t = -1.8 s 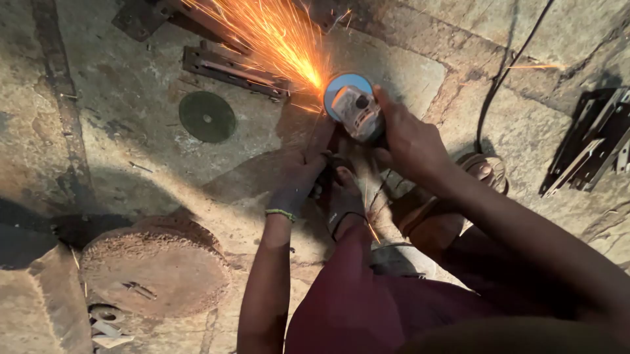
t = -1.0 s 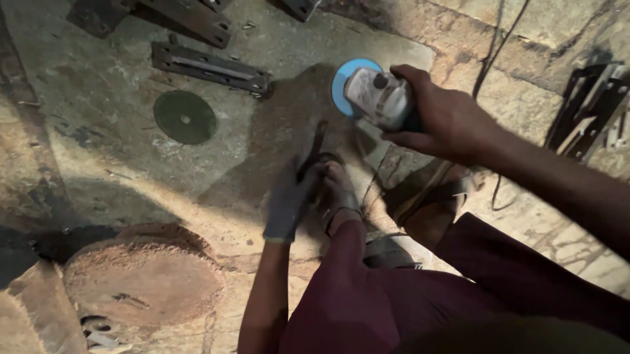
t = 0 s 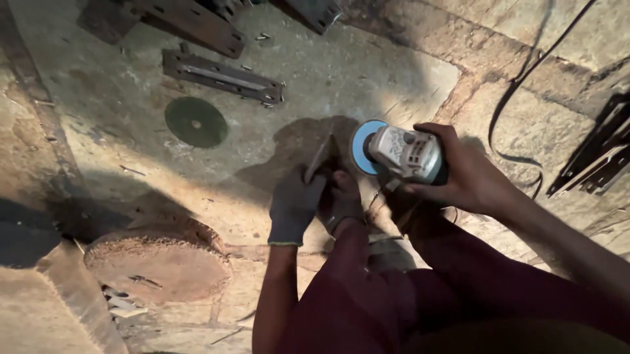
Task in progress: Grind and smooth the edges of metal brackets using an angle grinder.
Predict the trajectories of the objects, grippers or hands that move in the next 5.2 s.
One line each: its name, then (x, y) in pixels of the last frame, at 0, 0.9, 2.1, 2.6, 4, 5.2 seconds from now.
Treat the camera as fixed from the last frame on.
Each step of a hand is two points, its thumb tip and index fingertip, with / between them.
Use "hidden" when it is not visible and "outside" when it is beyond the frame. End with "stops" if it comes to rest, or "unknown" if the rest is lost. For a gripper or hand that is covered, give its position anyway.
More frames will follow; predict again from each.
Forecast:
angle grinder with blue disc: (408, 155) (381, 134) (382, 132) (385, 124) (375, 147) (412, 158)
metal bracket with holes: (320, 159) (311, 149) (309, 146) (310, 150) (313, 145) (302, 159)
left hand: (323, 173)/(311, 173) (320, 158)/(306, 167) (313, 155)/(303, 164) (318, 160)/(301, 157) (318, 164)/(304, 154) (301, 173)/(289, 169)
right hand: (409, 191)/(421, 123) (381, 166)/(396, 110) (384, 149)/(389, 114) (383, 132)/(387, 106) (376, 183)/(397, 122) (416, 188)/(424, 138)

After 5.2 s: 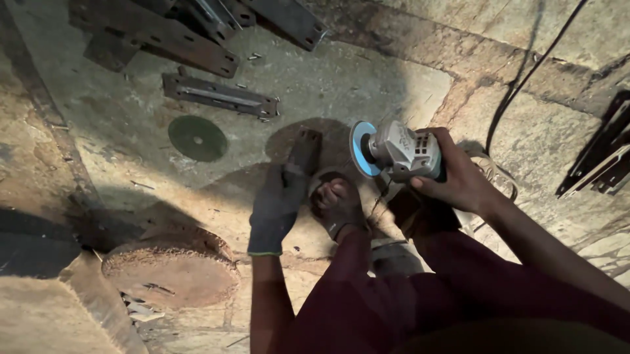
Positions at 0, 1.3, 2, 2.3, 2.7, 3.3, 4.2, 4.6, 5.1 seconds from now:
angle grinder with blue disc: (408, 154) (374, 137) (358, 143) (358, 142) (368, 139) (365, 131) (386, 139) (349, 132) (379, 132)
metal bracket with holes: (301, 159) (303, 147) (297, 157) (297, 157) (299, 156) (302, 155) (321, 140) (312, 150) (319, 138)
left hand: (301, 173)/(290, 169) (297, 182)/(292, 176) (307, 166)/(300, 159) (308, 166)/(301, 160) (310, 166)/(296, 165) (314, 171)/(304, 170) (297, 159)/(304, 156) (291, 155)/(306, 168) (291, 153)/(307, 156)
right hand: (412, 184)/(420, 134) (375, 158)/(385, 119) (361, 180)/(378, 115) (364, 180)/(382, 118) (372, 170)/(382, 117) (366, 155)/(376, 115) (391, 183)/(409, 102) (365, 172)/(365, 97) (390, 176)/(401, 97)

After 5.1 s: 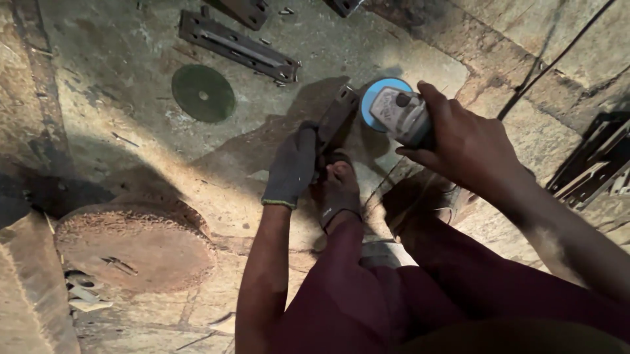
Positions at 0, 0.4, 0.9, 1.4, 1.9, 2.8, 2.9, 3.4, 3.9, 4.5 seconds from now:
angle grinder with blue disc: (400, 113) (392, 104) (465, 92) (483, 134) (454, 117) (380, 143) (374, 143) (370, 135) (358, 148) (364, 157)
metal bracket with holes: (335, 118) (333, 114) (310, 90) (316, 71) (306, 75) (342, 149) (342, 149) (345, 154) (341, 150) (339, 138)
left hand: (307, 126)/(318, 136) (308, 116)/(316, 145) (352, 153)/(365, 153) (302, 79)/(301, 51) (308, 106)/(291, 83) (336, 146)/(353, 149) (327, 136)/(360, 154) (319, 136)/(363, 148) (309, 129)/(360, 138) (302, 127)/(346, 126)
right hand: (404, 157)/(426, 83) (408, 151)/(420, 74) (448, 132)/(496, 61) (478, 181)/(506, 91) (453, 165)/(485, 75) (378, 181)/(409, 117) (376, 182)/(404, 116) (370, 175)/(401, 109) (363, 185)/(387, 119) (361, 192)/(398, 138)

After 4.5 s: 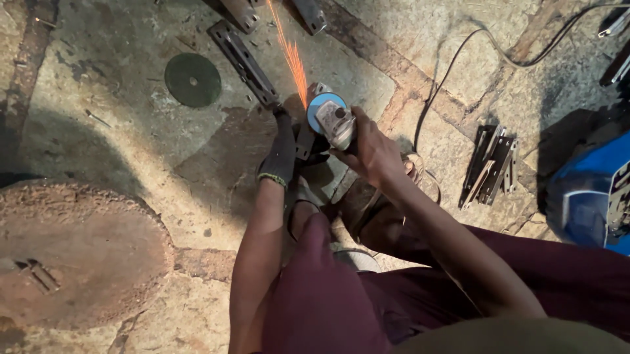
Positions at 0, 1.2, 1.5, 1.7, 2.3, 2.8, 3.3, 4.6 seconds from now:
angle grinder with blue disc: (335, 123) (338, 123) (362, 105) (374, 104) (369, 101) (369, 104) stops
metal bracket with holes: (308, 130) (314, 116) (313, 118) (313, 108) (298, 107) (285, 111) (285, 113) (266, 123)
left hand: (280, 113)/(312, 125) (278, 105)/(323, 117) (296, 114)/(319, 118) (300, 121)/(299, 116) (305, 127)/(278, 115) (286, 132)/(285, 137) (286, 134)/(291, 137) (240, 119)/(271, 134)
right hand: (333, 156)/(359, 105) (344, 159)/(363, 107) (356, 132)/(389, 92) (366, 124)/(394, 92) (364, 120)/(384, 89) (364, 121)/(381, 93) (363, 122)/(380, 92) (360, 125)/(379, 96)

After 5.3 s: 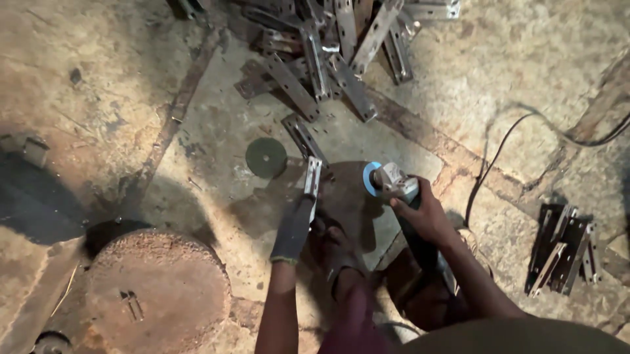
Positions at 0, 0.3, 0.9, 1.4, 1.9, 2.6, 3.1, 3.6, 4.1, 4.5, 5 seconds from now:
angle grinder with blue disc: (399, 187) (401, 181) (384, 158) (369, 173) (336, 190) (333, 208) (353, 199) (426, 194) (429, 192) (452, 182) (465, 145)
metal bracket with holes: (312, 185) (317, 52) hidden hidden hidden hidden hidden hidden hidden hidden hidden
metal bracket with holes: hidden hidden hidden hidden (542, 234) (439, 185) (394, 192) (342, 201) (342, 201) (346, 193) (349, 189)
left hand: (310, 196)/(321, 199) (318, 89)/(316, 72) (361, 247)/(371, 240) (378, 230)/(375, 217) (344, 247)/(340, 242) (354, 261)/(344, 248) (375, 246)/(359, 231) (416, 255)/(407, 220) (415, 254)/(409, 223) (350, 209)/(341, 180) (347, 194)/(346, 194)
right hand: (394, 203)/(412, 178) (397, 195)/(416, 171) (372, 175)/(399, 151) (414, 170)/(416, 157) (537, 242)/(553, 244) (442, 175)/(448, 173) (386, 212)/(382, 203) (419, 214)/(437, 184) (433, 206)/(434, 187) (452, 199)/(458, 181) (450, 166)/(492, 119)

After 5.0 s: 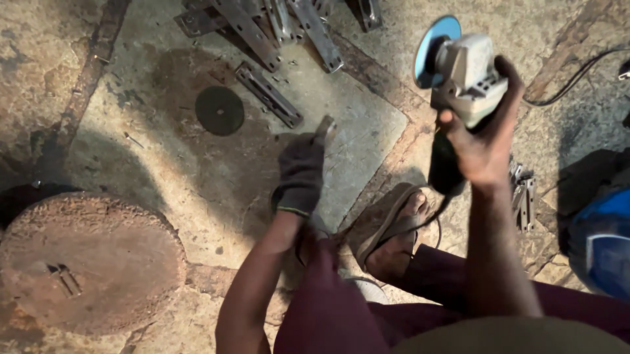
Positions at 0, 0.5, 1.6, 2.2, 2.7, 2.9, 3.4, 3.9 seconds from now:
angle grinder with blue disc: (467, 88) (395, 129) (362, 147) (366, 141) stops
metal bracket with holes: (321, 138) (330, 152) (332, 158) stops
left hand: (319, 143)/(317, 143) (317, 156)/(317, 153) (378, 174)/(385, 167) (382, 162)/(390, 162) (377, 162)/(385, 172) (376, 161)/(382, 162) stops
right hand: (447, 113)/(499, 61) (383, 159)/(418, 110) (373, 174)/(381, 133) (377, 173)/(382, 132) (379, 173)/(385, 132) (380, 167)/(384, 133) (383, 165)/(383, 129) (387, 168)/(387, 128)

